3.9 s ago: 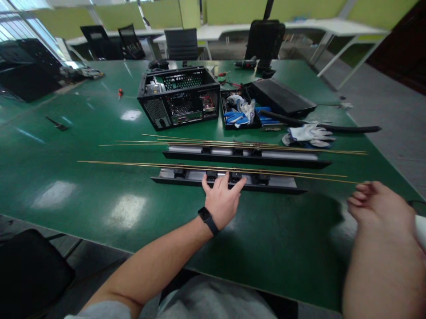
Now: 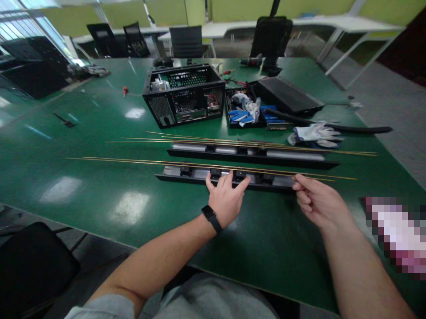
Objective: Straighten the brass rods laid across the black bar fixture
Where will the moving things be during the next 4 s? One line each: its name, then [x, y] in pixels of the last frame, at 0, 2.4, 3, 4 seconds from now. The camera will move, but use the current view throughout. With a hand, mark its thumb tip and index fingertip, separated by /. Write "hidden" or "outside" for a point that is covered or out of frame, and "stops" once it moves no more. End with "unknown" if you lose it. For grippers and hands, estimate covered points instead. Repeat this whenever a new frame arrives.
long thin brass rod: [198, 166] [226, 169] [199, 167] [195, 167]
right hand: [292, 173]/[296, 178] [325, 181]/[328, 180] [301, 177]/[300, 179] [296, 174]/[292, 178]

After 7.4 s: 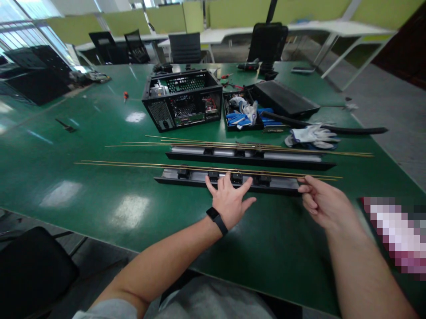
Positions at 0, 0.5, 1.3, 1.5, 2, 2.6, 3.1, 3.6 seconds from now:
long thin brass rod: [206, 169] [205, 170] [206, 169] [205, 169] [205, 169] [221, 170] [237, 171] [246, 173]
right hand: [303, 177]/[303, 179] [304, 178]/[303, 180] [303, 177]/[302, 180] [303, 176]/[302, 180] [304, 176]/[302, 179] [325, 179]/[326, 180] [344, 182]/[349, 182] [353, 185]/[358, 185]

